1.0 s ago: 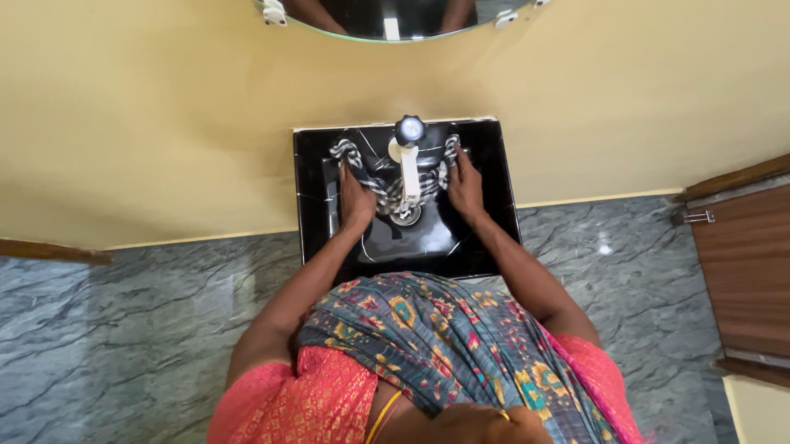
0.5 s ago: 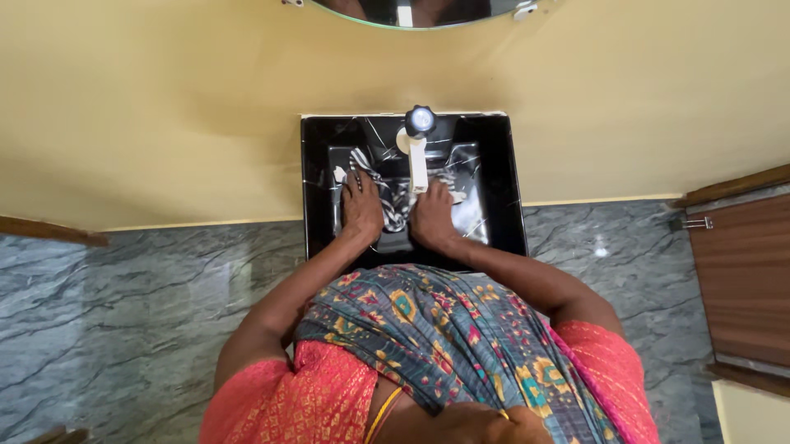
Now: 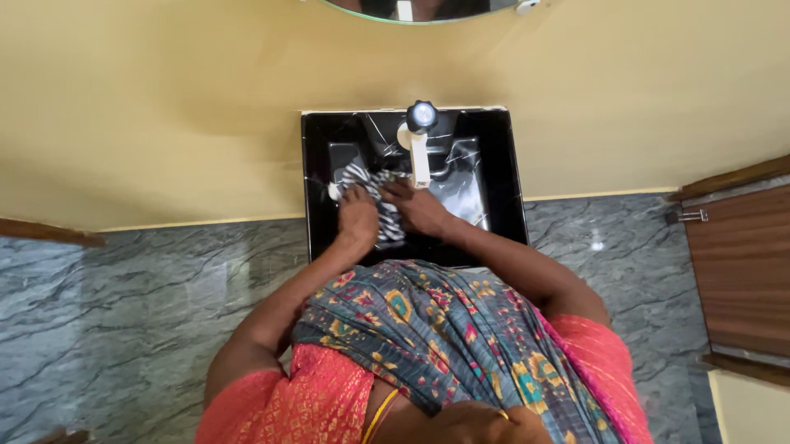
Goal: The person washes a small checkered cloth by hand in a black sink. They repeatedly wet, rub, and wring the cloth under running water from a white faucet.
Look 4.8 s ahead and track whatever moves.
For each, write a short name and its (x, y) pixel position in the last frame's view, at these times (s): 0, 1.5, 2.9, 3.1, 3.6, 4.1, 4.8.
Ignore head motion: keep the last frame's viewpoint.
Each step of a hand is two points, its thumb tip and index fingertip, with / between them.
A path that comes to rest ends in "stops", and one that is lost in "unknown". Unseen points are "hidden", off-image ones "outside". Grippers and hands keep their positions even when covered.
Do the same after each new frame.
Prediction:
black and white checkered cloth: (380, 201) (405, 216) (402, 188) (389, 189) (439, 196) (461, 152) (460, 221)
left hand: (367, 212)/(359, 194) (380, 215)/(374, 194) (393, 217)/(387, 185) (389, 227)/(377, 194) (430, 250)/(431, 235) (459, 216)/(453, 188) (434, 251)/(446, 245)
right hand: (401, 215)/(379, 191) (435, 205)/(437, 202) (410, 212)/(421, 181) (402, 222)/(396, 199) (452, 217)/(458, 201) (468, 172)/(478, 150) (478, 250)/(482, 245)

